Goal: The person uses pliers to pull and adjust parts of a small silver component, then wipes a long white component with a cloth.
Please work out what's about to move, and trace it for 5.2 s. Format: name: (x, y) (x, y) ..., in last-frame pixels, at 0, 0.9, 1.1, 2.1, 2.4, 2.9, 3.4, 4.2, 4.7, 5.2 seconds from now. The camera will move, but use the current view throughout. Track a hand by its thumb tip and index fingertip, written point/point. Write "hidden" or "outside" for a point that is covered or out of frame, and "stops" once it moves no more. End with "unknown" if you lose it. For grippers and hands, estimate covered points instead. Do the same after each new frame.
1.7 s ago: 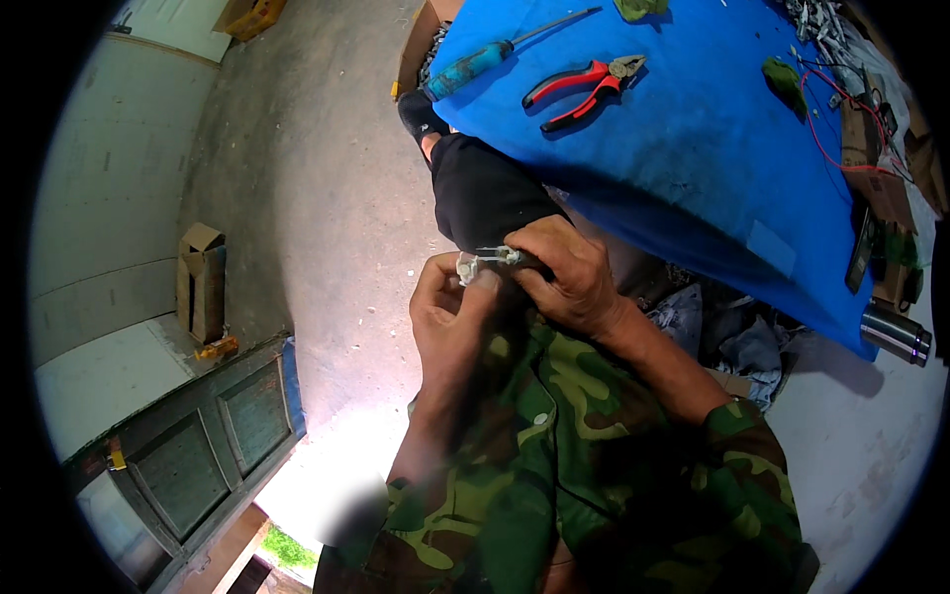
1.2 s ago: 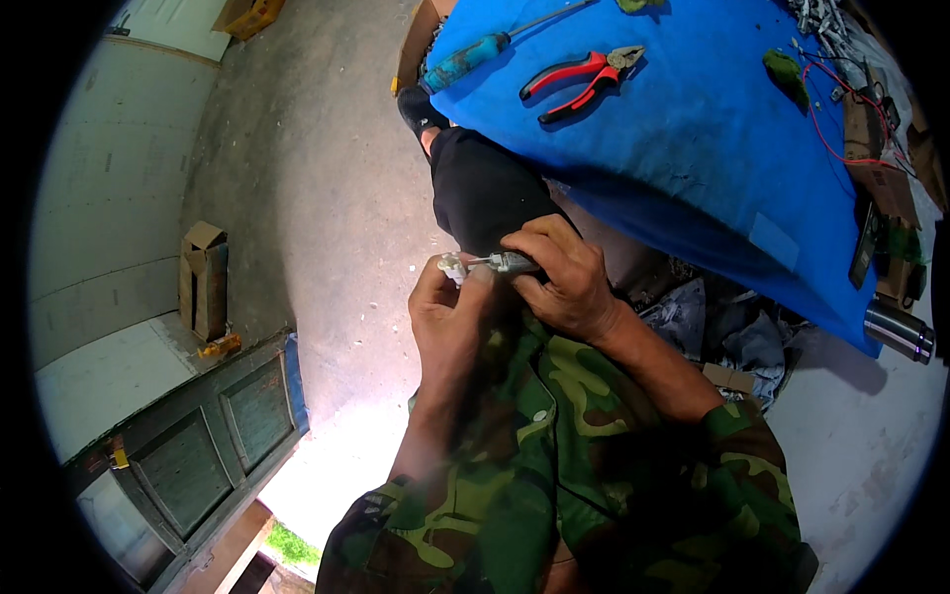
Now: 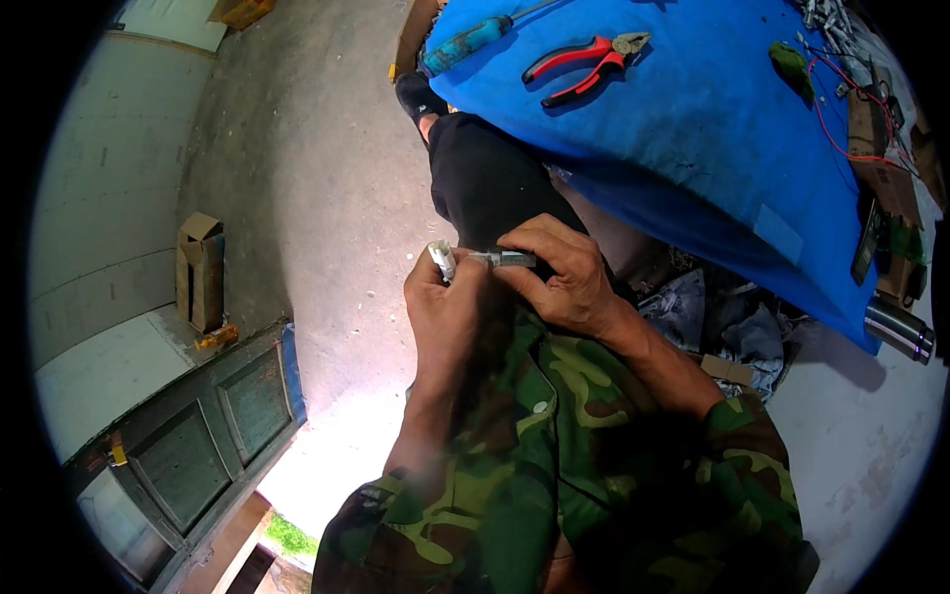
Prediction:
red and black pliers: (600, 59) (600, 59) (600, 59) (600, 59) (600, 59) (600, 59) (601, 72) (546, 277) (538, 302) (495, 307)
long white plastic housing: (442, 261) (449, 253) (448, 220) (529, 46) (544, 39) stops
small silver motor: (517, 260) (540, 241) (562, 229) (607, 221) (617, 213) (625, 202) (633, 208) (578, 240) (574, 267) (585, 281)
small white plastic stem: (485, 257) (504, 236) (536, 215) (588, 200) (600, 191) (614, 182) (624, 187) (570, 221) (566, 245) (565, 259)
left hand: (473, 258)/(476, 264) (482, 252)/(485, 257) (468, 233)/(470, 220) (526, 58)/(520, 40) (536, 46)/(534, 26) (579, 104)/(558, 71) (576, 107)/(560, 92) (529, 317)/(534, 322) (548, 338)/(565, 310) (511, 342)/(515, 300)
right hand: (504, 270)/(508, 245) (522, 255)/(524, 227) (542, 240)/(543, 218) (603, 223)/(589, 205) (613, 216)/(601, 192) (625, 205)/(610, 187) (638, 208)/(620, 191) (580, 244)/(568, 215) (575, 273)/(564, 243) (571, 292)/(578, 256)

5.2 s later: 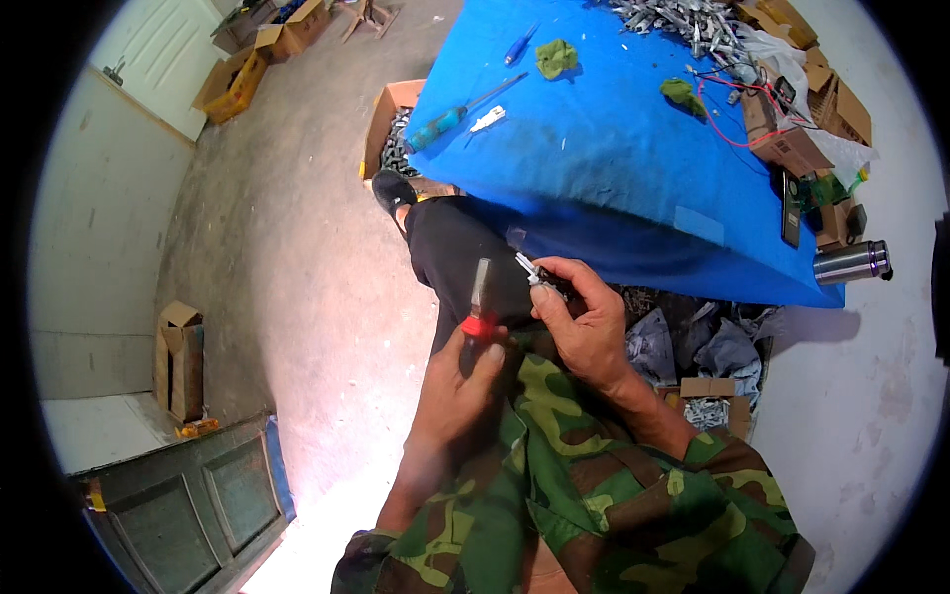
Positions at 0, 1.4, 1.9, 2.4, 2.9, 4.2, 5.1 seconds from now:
red and black pliers: (478, 324) (468, 297) (440, 289) (463, 314) (462, 326) (456, 309) (445, 316)
small silver motor: (545, 281) (526, 265) (521, 237) (511, 249) (516, 241) (506, 260) (517, 242)
small white plastic stem: (527, 267) (502, 252) (508, 227) (497, 236) (505, 229) (488, 238) (504, 231)
thin metal pin: hidden (494, 254) (459, 238) (483, 265) (475, 271) stops
left hand: (497, 350)/(493, 322) (466, 324)/(455, 288) (439, 312)/(433, 287) (469, 346)/(453, 310) (463, 359)/(446, 306) (451, 342)/(447, 299) (464, 338)/(459, 327)
right hand: (536, 291)/(536, 264) (508, 264)/(512, 258) (522, 239)/(506, 241) (512, 251)/(501, 244) (517, 243)/(506, 238) (494, 265)/(495, 245) (521, 244)/(505, 240)

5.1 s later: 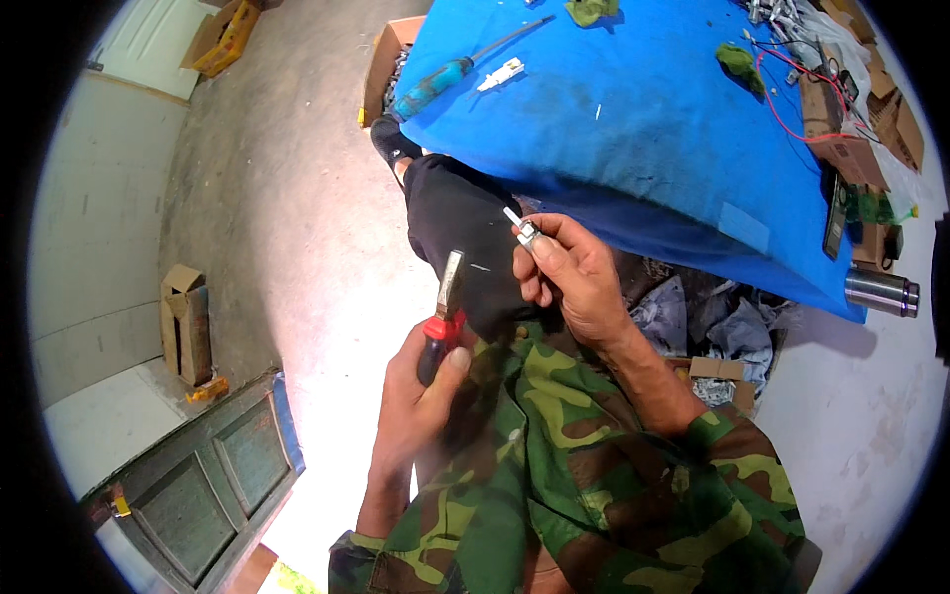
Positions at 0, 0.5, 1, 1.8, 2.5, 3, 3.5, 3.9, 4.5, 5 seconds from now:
red and black pliers: (442, 325) (455, 317) (465, 318) (466, 321) (473, 319) (470, 315) (482, 318) (487, 320) (459, 313) (506, 320)
small silver motor: (531, 236) (521, 267) (516, 281) (532, 280) (528, 275) (543, 277) (558, 278) (557, 276) (562, 275) (581, 273)
small white plastic stem: (517, 221) (504, 253) (496, 268) (495, 265) (499, 263) (500, 260) (512, 264) (521, 268) (529, 261) (549, 252)
left hand: (463, 354)/(459, 331) (469, 350)/(449, 300) (472, 354)/(462, 305) (468, 348)/(460, 307) (475, 350)/(468, 314) (472, 344)/(463, 307) (483, 344)/(476, 304) (484, 345)/(481, 301) (469, 338)/(456, 300) (500, 349)/(493, 317)
right hand: (536, 242)/(517, 230) (526, 267)/(510, 260) (514, 287)/(509, 268) (517, 290)/(524, 264) (522, 287)/(528, 267) (520, 299)/(524, 278) (532, 297)/(532, 261) (530, 289)/(523, 271) (534, 276)/(541, 251) (553, 270)/(563, 246)

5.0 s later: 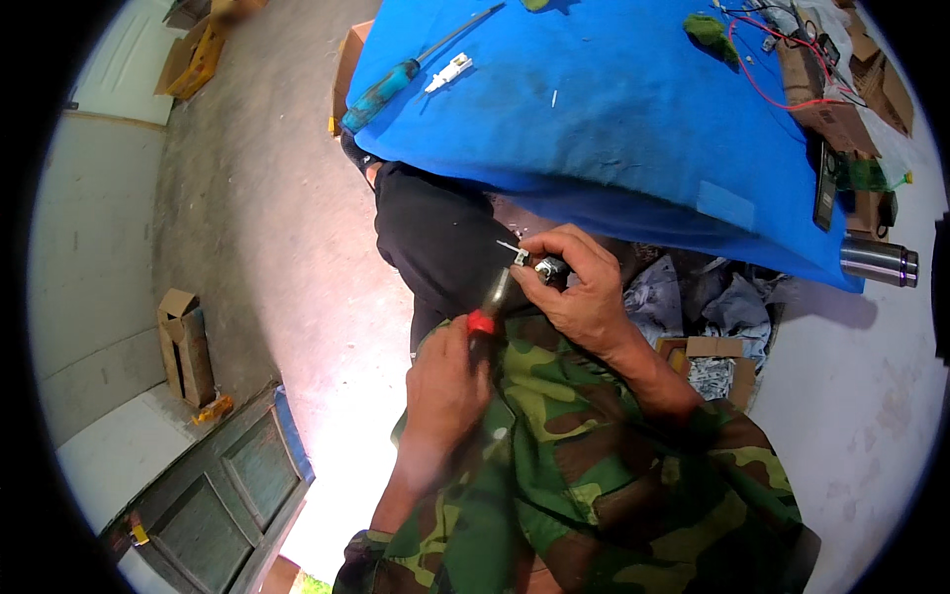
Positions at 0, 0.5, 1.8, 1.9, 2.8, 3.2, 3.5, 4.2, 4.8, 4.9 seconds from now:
red and black pliers: (481, 322) (426, 283) (494, 338) (495, 330) (472, 276) (440, 308) (429, 307) (418, 316) (404, 299) (412, 293)
small silver motor: (549, 270) (587, 282) hidden hidden (572, 288) (609, 275) (633, 267) (516, 239) stops
small white plastic stem: (514, 251) (553, 255) hidden hidden hidden hidden hidden hidden hidden hidden
left hand: (478, 352)/(467, 320) (437, 314)/(423, 287) (499, 361)/(495, 334) (498, 354)/(493, 328) (477, 306)/(472, 283) (451, 332)/(437, 313) (443, 325)/(444, 325) (432, 328)/(440, 334) (419, 312)/(420, 319) (426, 309)/(425, 307)
right hand: (520, 269)/(527, 244) (556, 272)/(568, 246) (708, 379)/(697, 386) (707, 403)/(697, 411) (569, 289)/(571, 281) (611, 245)/(609, 247) (641, 256)/(629, 249) (536, 224)/(495, 216) (537, 212)/(499, 223) (541, 210)/(501, 223)

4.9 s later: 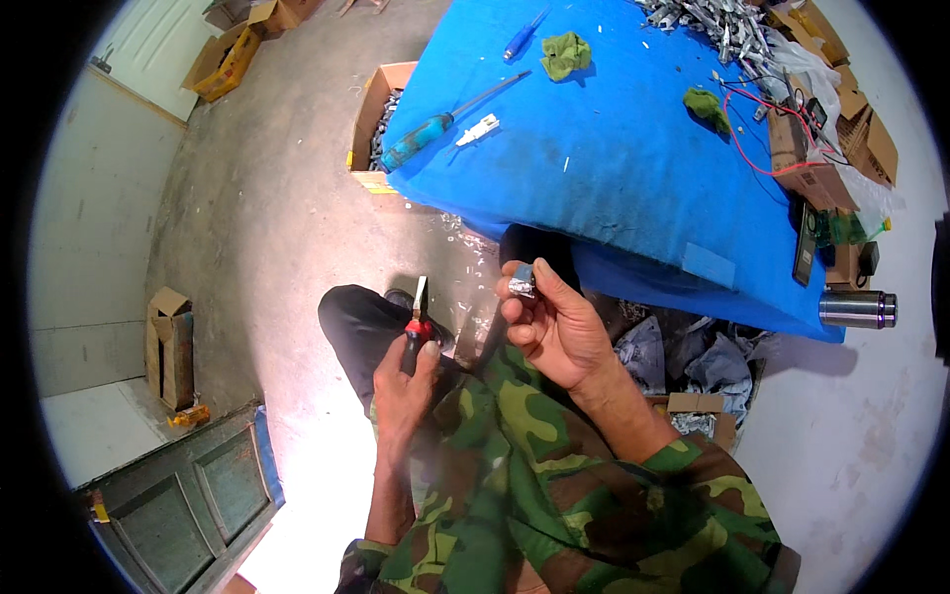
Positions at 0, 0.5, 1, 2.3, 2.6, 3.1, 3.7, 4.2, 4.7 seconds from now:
red and black pliers: (417, 328) (409, 331) (393, 333) stops
long white plastic housing: (478, 129) (478, 129) (478, 129) (486, 205) (477, 225) (498, 223) (584, 166) (537, 200) (494, 248)
small silver motor: (522, 282) (520, 270) outside hidden hidden hidden hidden hidden hidden
left hand: (430, 343)/(427, 343) (421, 344)/(420, 350) (401, 340)/(409, 349) stops
right hand: (546, 261)/(510, 270) (531, 260)/(521, 251) (430, 1)/(438, 4) (498, 196)/(483, 202) (494, 213)/(470, 219) (502, 215)/(489, 213) (573, 164)/(585, 159) (529, 203)/(537, 198) (501, 242)/(471, 246)

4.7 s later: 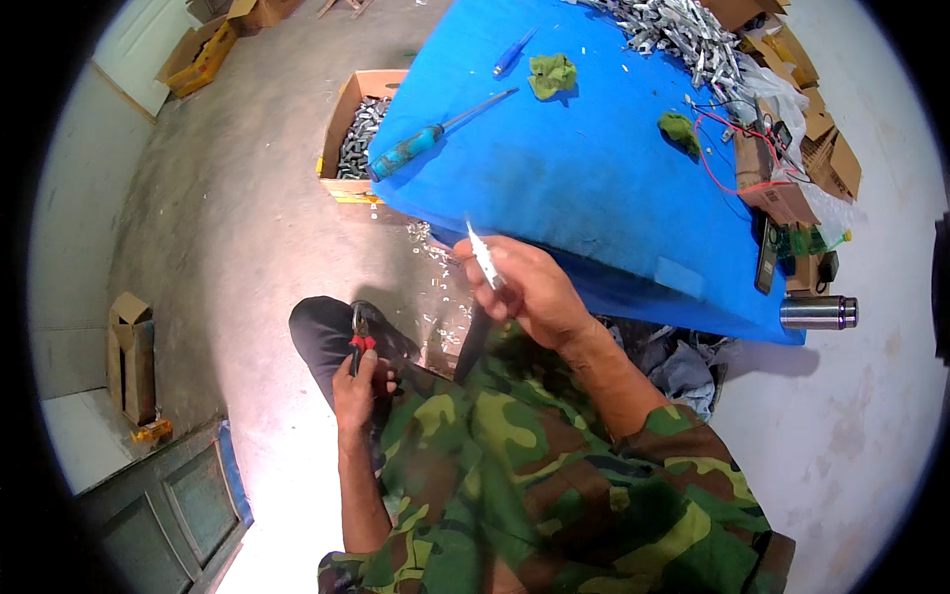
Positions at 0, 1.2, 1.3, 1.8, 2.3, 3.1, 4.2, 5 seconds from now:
red and black pliers: (362, 342) (363, 342) (362, 342) (364, 333) (375, 315) (385, 328) (426, 322) (381, 345)
long white plastic housing: (484, 260) (522, 273) (522, 274) (586, 337) hidden hidden hidden hidden
left hand: (371, 349)/(380, 356) (370, 349)/(380, 357) (370, 350)/(378, 358) (369, 339)/(372, 343) (377, 320)/(382, 330) (390, 339)/(388, 354) (433, 336)/(419, 324) (383, 352)/(391, 369)
right hand: (491, 254)/(460, 257) (537, 259)/(511, 269) (538, 261)/(512, 268) (595, 330)/(586, 335) (619, 461)/(608, 463) (654, 332)/(647, 333) (567, 134)/(566, 137) (670, 245)/(674, 247)

